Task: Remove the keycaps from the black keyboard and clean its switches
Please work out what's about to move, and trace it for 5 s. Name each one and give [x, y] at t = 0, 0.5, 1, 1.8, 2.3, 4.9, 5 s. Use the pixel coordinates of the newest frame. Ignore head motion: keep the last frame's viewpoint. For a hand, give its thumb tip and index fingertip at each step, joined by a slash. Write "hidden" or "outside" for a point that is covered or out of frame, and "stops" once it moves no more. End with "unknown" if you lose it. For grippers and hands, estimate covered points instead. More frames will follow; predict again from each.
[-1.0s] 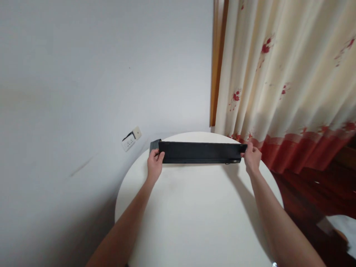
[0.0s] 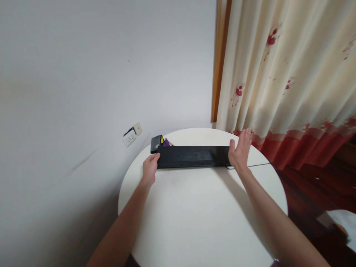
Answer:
black keyboard: [197, 156] [199, 157] [204, 159] [216, 160] [216, 160] [202, 164] [202, 164]
left hand: [160, 153]/[160, 157] [162, 154]/[162, 159] [167, 156]/[166, 161] [180, 159]/[177, 165] [179, 159]/[178, 165] [163, 156]/[165, 156] [164, 155]/[166, 156]
right hand: [232, 141]/[243, 130] [213, 148]/[220, 136] [190, 163]/[196, 151] [181, 172]/[184, 158] [236, 145]/[242, 147] [248, 164]/[242, 170] [247, 163]/[243, 172]

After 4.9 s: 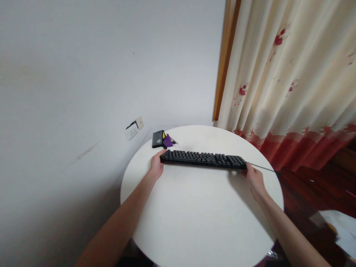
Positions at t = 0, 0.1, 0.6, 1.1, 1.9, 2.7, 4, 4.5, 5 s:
left hand: [165, 150]/[167, 150] [166, 150]/[168, 151] [171, 156]/[170, 152] [171, 158]/[168, 151] [171, 157]/[168, 153] [174, 137]/[171, 137] [186, 142]/[188, 146] [179, 156]/[174, 161] [182, 162]/[184, 163]
right hand: [248, 162]/[242, 168] [247, 161]/[242, 169] [247, 159]/[246, 166] [239, 145]/[239, 150] [233, 149]/[233, 153] [235, 142]/[234, 142] [209, 149]/[208, 143] [213, 148]/[211, 146] [213, 149]/[213, 148]

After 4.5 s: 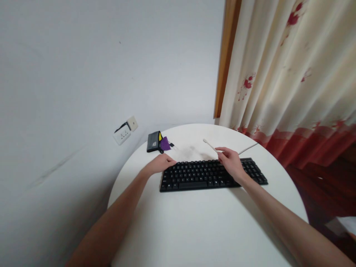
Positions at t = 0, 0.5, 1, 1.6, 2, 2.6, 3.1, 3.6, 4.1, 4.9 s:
thin white cleaning brush: [214, 148] [212, 150] [206, 157] [192, 172] [187, 174] [193, 173] [193, 174] [197, 173] [193, 174] [194, 174]
left hand: [177, 163]/[172, 170] [180, 171]/[183, 171] [176, 175]/[178, 172] [178, 176]/[178, 177] stops
right hand: [218, 154]/[214, 150] [218, 155]/[217, 153] [217, 157]/[215, 157] [203, 163]/[201, 167] [195, 166]/[195, 171] [203, 167]/[203, 173] [202, 169]/[204, 174] [206, 168]/[209, 172] [202, 169]/[206, 173] [203, 170]/[208, 173]

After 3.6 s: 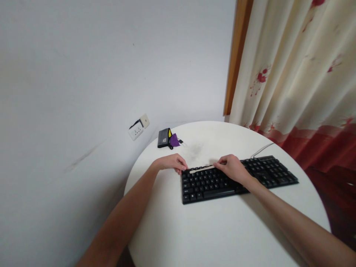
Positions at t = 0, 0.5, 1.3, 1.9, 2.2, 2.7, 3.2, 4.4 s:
thin white cleaning brush: [205, 168] [201, 169] [202, 169] [216, 166] [213, 166] [220, 165] [225, 164] [227, 164]
right hand: [215, 163]/[218, 168] [211, 165]/[214, 169] [212, 166]/[217, 169] [224, 161]/[229, 164] [221, 160]/[227, 163] [228, 160]/[234, 162] [232, 159]/[239, 161] [234, 160]/[242, 163]

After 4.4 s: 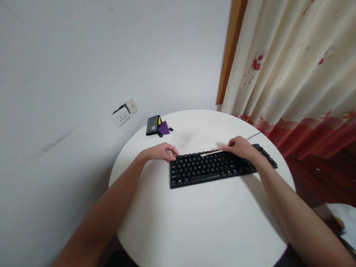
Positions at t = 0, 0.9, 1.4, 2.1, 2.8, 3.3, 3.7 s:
left hand: [176, 161]/[178, 158] [175, 153]/[174, 155] stops
right hand: [221, 148]/[229, 151] [224, 146]/[232, 149] [217, 148]/[225, 151] [222, 147]/[230, 150] [227, 145]/[235, 147] [221, 144]/[228, 146] [220, 135]/[221, 139]

